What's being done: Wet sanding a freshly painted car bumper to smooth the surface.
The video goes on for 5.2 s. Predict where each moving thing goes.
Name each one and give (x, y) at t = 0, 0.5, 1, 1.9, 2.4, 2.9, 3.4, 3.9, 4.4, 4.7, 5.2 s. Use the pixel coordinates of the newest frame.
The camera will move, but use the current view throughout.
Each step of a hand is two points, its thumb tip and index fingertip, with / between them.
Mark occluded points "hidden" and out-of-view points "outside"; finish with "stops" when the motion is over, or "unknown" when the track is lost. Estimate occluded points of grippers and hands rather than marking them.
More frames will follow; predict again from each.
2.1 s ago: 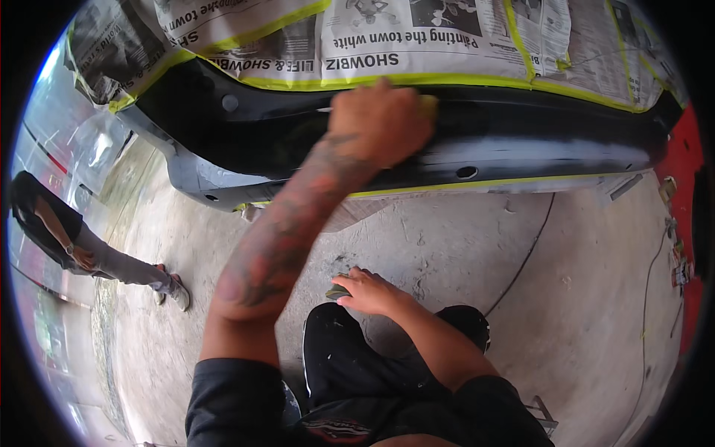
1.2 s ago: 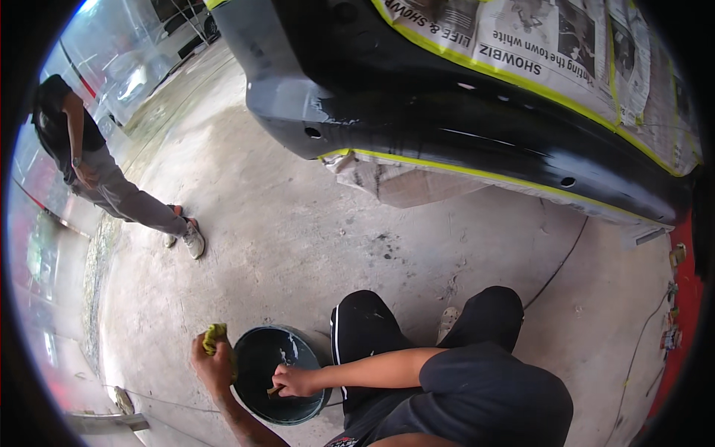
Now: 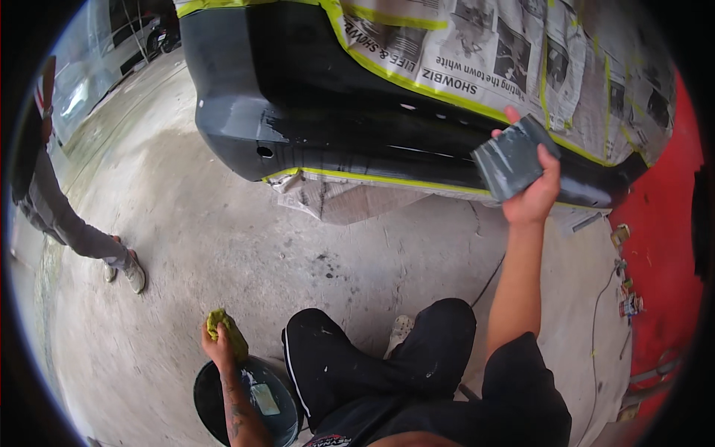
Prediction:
folded gray sandpaper: (514, 159) (450, 108) (418, 106) (395, 103) (404, 103) (424, 108) (392, 99) (400, 99) (436, 108) (433, 110) (413, 102)
right hand: (543, 141)/(519, 110) (437, 94)/(442, 65) (419, 112)/(419, 99) (402, 103)/(400, 96) (410, 107)/(408, 99) (426, 108)/(423, 99) (395, 101)/(393, 94) (406, 104)/(402, 96) (434, 107)/(432, 100) (432, 113)/(429, 104) (415, 103)/(413, 96)

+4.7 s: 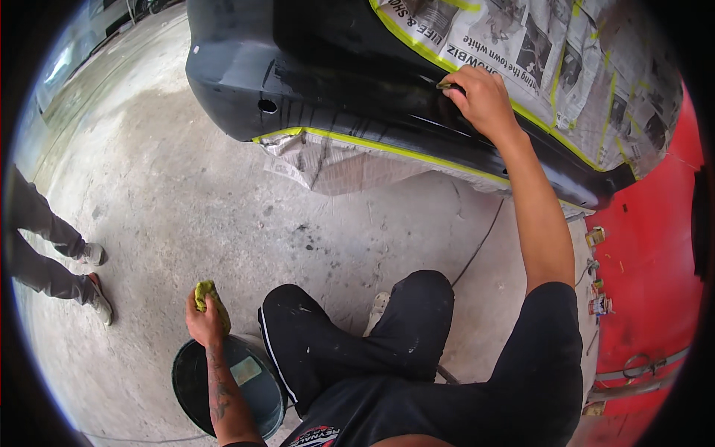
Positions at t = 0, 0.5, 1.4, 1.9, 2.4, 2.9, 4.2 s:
folded gray sandpaper: (450, 87) (431, 76) (427, 73) (463, 93) (468, 95) (441, 81) (452, 94)
right hand: (449, 90)/(448, 81) (433, 77)/(432, 70) (429, 73)/(429, 67) (456, 98)/(458, 86) (460, 99)/(463, 79) (438, 82)/(439, 73) (443, 101)/(447, 77)

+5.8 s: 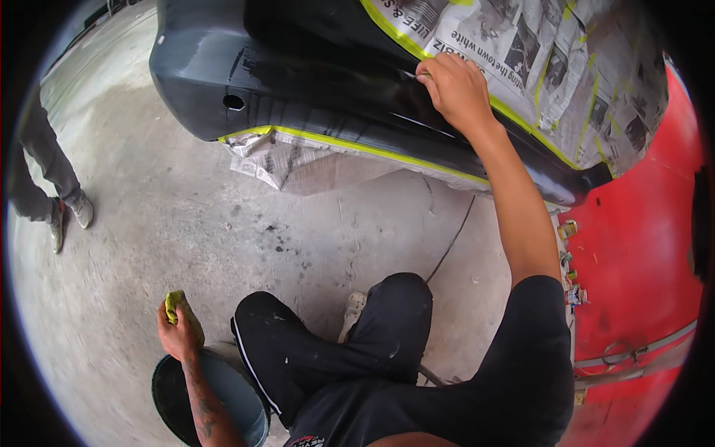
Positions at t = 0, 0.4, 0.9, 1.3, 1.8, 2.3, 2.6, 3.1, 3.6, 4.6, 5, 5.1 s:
folded gray sandpaper: (423, 74) (409, 70) (409, 71) (409, 71) (428, 76) (402, 69) (406, 70) (418, 76) (406, 66) (414, 69) (396, 64) (399, 67)
right hand: (415, 70)/(418, 66) (408, 69)/(410, 64) (412, 72)/(411, 66) (409, 70)/(408, 66) (423, 74)/(424, 70) (406, 71)/(407, 65) (409, 71)/(409, 66) (410, 74)/(411, 68) (406, 67)/(406, 61) stops

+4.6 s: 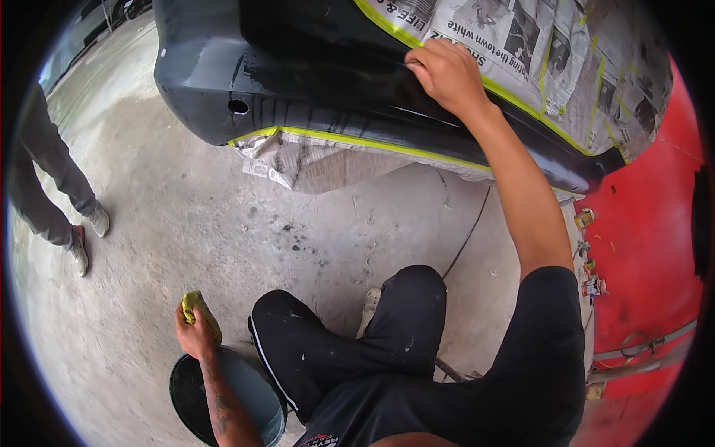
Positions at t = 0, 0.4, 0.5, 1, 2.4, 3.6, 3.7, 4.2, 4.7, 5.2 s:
yellow-green cloth: (197, 308) (196, 310) (196, 311) (196, 309) (197, 317) (471, 105) (428, 86) (242, 32) (359, 58) (474, 121)
folded gray sandpaper: (414, 63) (396, 58) (400, 61) (425, 68) (515, 125) (404, 270) (404, 268) (408, 266) (354, 265) (341, 272)
right hand: (410, 63)/(409, 59) (401, 58)/(401, 53) (405, 61)/(405, 56) (419, 63)/(418, 59) (517, 132)/(513, 124) (410, 241)/(388, 250) (409, 243)/(387, 251) (413, 258)/(387, 254) (355, 252)/(339, 253) (338, 257)/(330, 258)

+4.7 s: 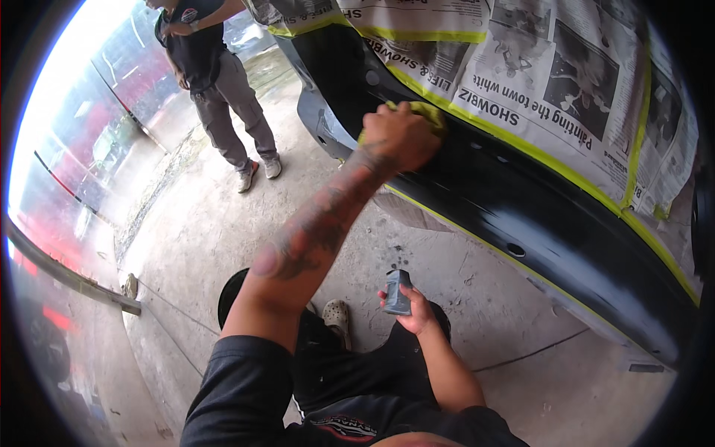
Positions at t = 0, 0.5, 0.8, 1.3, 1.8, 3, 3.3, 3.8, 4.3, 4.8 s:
yellow-green cloth: (422, 116) (513, 196) (395, 264) (391, 302) (400, 295) (363, 306) (370, 285) (343, 82) (309, 98) (386, 100)
folded gray sandpaper: (397, 293) (403, 300) (405, 297) (401, 302) (411, 300) (393, 307) (395, 297) (397, 298) stops
left hand: (435, 135)/(414, 128) (501, 222)/(495, 198) (388, 274)/(390, 260) (382, 307)/(390, 293) (389, 301)/(400, 279) (382, 297)/(379, 289) (375, 280)/(367, 272) (352, 96)/(346, 86) (354, 93)/(350, 80) (404, 119)/(395, 118)
right hand: (401, 283)/(394, 277) (407, 286)/(404, 285) (404, 293)/(404, 286) (395, 299)/(394, 290) (404, 301)/(404, 286) (392, 300)/(390, 289) (395, 299)/(396, 288) (388, 297)/(408, 280) (399, 296)/(407, 283) (406, 293)/(396, 286)

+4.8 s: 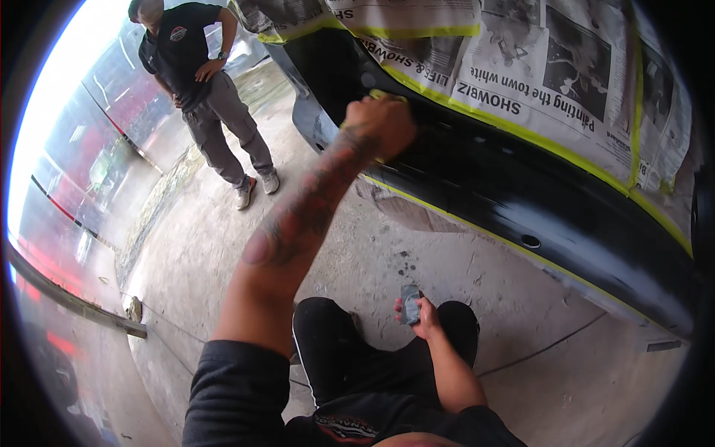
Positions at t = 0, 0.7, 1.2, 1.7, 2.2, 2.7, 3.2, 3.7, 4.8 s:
yellow-green cloth: (380, 101) (452, 158) (376, 196) (345, 232) (345, 239) (381, 247) (387, 258) (373, 261) (382, 297)
folded gray sandpaper: (410, 305) (421, 305) (406, 288) (405, 251) (490, 165) (443, 140) (417, 184) (398, 249) (409, 261)
left hand: (400, 118)/(390, 118) (511, 163)/(499, 157) (387, 203)/(376, 196) (345, 229)/(343, 221) (349, 239)/(347, 233) (380, 244)/(376, 240) (386, 253)/(393, 246) (382, 239)/(385, 236) (403, 267)/(409, 261)
right hand: (416, 297)/(404, 291) (435, 286)/(416, 283) (418, 269)/(400, 264) (406, 264)/(396, 234) (495, 177)/(490, 143) (461, 153)/(449, 129) (403, 196)/(421, 168) (390, 236)/(394, 214) (406, 240)/(410, 213)

